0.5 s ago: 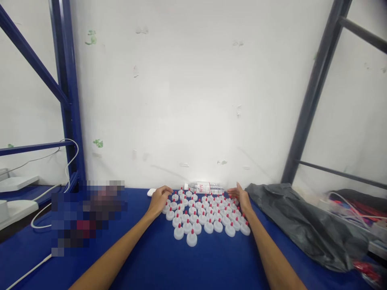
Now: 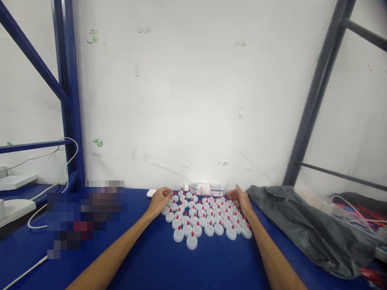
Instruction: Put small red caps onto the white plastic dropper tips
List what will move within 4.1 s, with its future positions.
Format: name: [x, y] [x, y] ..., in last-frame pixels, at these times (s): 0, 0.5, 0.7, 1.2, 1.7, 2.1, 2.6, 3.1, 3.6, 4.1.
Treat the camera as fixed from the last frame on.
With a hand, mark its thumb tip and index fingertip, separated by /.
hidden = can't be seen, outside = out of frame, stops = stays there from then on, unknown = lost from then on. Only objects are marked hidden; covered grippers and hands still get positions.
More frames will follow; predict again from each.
white plastic dropper tip: hidden hidden hidden hidden [178, 218] [181, 217] [182, 216] [207, 193] [172, 250] [170, 259]
left hand: [175, 192]/[173, 189] [174, 189]/[171, 186] [173, 188]/[170, 186] [172, 181]/[169, 183] [179, 207]/[175, 208] [177, 213]/[181, 217] [181, 207]/[172, 223] [159, 191]/[150, 205] [154, 209]/[158, 211] [155, 207]/[161, 205]
right hand: [236, 182]/[229, 194] [236, 181]/[229, 194] [235, 181]/[229, 193] [249, 173]/[238, 184] [169, 230]/[171, 203] [174, 225]/[173, 215] [178, 222]/[175, 213] [205, 195]/[202, 190] [166, 255]/[168, 251] [175, 229]/[176, 232]

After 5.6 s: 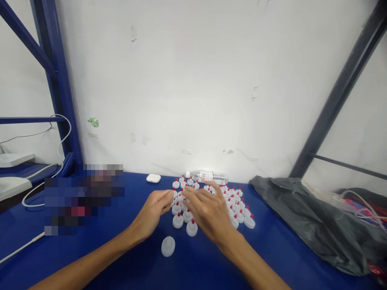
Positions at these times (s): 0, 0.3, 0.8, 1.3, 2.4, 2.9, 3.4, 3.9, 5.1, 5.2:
white plastic dropper tip: [187, 199] [208, 186] [169, 221] [167, 230] stops
white plastic dropper tip: [178, 221] [178, 221] [177, 222] [176, 223] [182, 207] [193, 201] [177, 221] stops
white plastic dropper tip: [187, 216] [187, 216] [187, 216] [187, 216] [187, 216] [187, 216] [188, 216] [188, 216] [205, 190] [202, 194]
small red cap: hidden [178, 214] [179, 215] [179, 216] [179, 199] [162, 199] [150, 198] hidden hidden hidden
left hand: [173, 187]/[161, 203] [155, 180]/[152, 191] [149, 194]/[153, 197] [149, 197]/[153, 201] [179, 205]/[172, 219] [152, 182]/[152, 191] [144, 195]/[150, 198] [145, 201]/[153, 199] [160, 183]/[154, 200] [157, 182]/[154, 195]
right hand: [189, 196]/[181, 193] [205, 181]/[203, 182] [169, 219]/[169, 220] [178, 216]/[177, 217] [174, 212]/[174, 205] [189, 196]/[189, 198] [175, 217]/[174, 220] [187, 210]/[188, 213] [200, 187]/[199, 187] [197, 190]/[199, 191]

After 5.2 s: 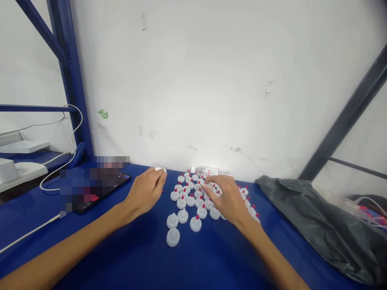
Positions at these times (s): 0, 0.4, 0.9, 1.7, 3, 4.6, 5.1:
white plastic dropper tip: [207, 189] [191, 207] [191, 211] stops
white plastic dropper tip: [201, 212] [202, 212] [203, 213] [197, 200] [217, 186] [202, 213] [202, 213]
white plastic dropper tip: hidden hidden hidden hidden [209, 204] [208, 203] [205, 193]
left hand: [163, 174]/[160, 187] [150, 184]/[156, 187] [147, 192]/[155, 191] [177, 193]/[179, 196] [168, 178]/[164, 187] [145, 190]/[157, 187] unknown
right hand: [203, 185]/[204, 186] [189, 205]/[189, 208] [199, 204]/[201, 206] [195, 203]/[191, 199] [212, 182]/[212, 183] [203, 196]/[203, 198] [202, 193]/[200, 192]

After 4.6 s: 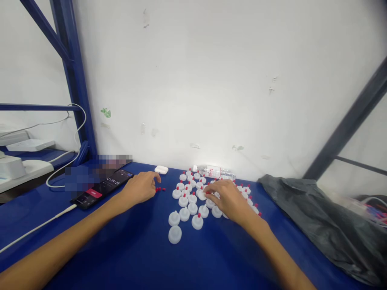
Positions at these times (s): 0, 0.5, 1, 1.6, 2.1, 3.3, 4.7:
white plastic dropper tip: [210, 201] [207, 191] [206, 193] [205, 197] [196, 203] [202, 194] [202, 201]
small red cap: [209, 193] [203, 189] [201, 192] [199, 197] [189, 201] hidden hidden
right hand: [205, 194]/[204, 196] [204, 191]/[202, 190] [203, 193]/[201, 193] [201, 196]/[200, 196] [188, 207]/[197, 203] [202, 188]/[200, 193] [202, 189]/[198, 191]

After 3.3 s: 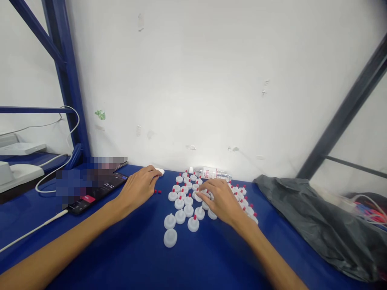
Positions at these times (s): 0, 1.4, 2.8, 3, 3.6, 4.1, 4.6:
white plastic dropper tip: [193, 224] [193, 224] [193, 224] [193, 224] [194, 224] [193, 201] [190, 206]
small red cap: [195, 217] [195, 217] [195, 217] [195, 217] [195, 217] [196, 197] [184, 202]
left hand: [155, 176]/[161, 177] [138, 193]/[149, 190] [163, 176]/[155, 193] [155, 170]/[153, 180] [151, 185]/[154, 188] [154, 192]/[159, 193] [175, 191]/[171, 197]
right hand: [198, 190]/[196, 195] [198, 191]/[194, 193] [196, 191]/[193, 193] [202, 187]/[198, 188] [191, 217]/[193, 215] [191, 199]/[192, 201] [180, 209]/[186, 199]

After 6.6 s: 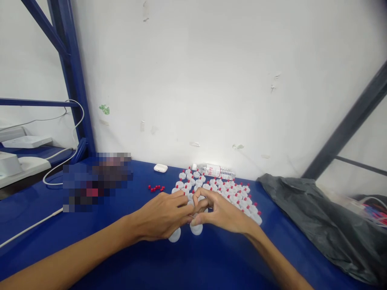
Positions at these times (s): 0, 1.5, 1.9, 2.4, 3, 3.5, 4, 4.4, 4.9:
white plastic dropper tip: [199, 207] [210, 224] stops
white plastic dropper tip: hidden [209, 203] [203, 196] [200, 188] [210, 203] stops
white plastic dropper tip: hidden hidden hidden hidden [218, 199] [209, 189] [191, 203] [229, 186] [218, 197]
left hand: [184, 218]/[184, 222] [171, 198]/[167, 200] [180, 194]/[177, 193] [178, 187]/[168, 203] [168, 193]/[166, 199] [178, 194]/[178, 197] [185, 197]/[175, 213] [173, 191]/[169, 198] [163, 216]/[169, 213]
right hand: [189, 229]/[196, 209] [211, 199]/[212, 199] [196, 197]/[197, 195] [203, 190]/[197, 186] [215, 190]/[217, 194] [204, 189]/[206, 187] [188, 203]/[187, 197] [218, 181]/[218, 182] [218, 194]/[217, 199]

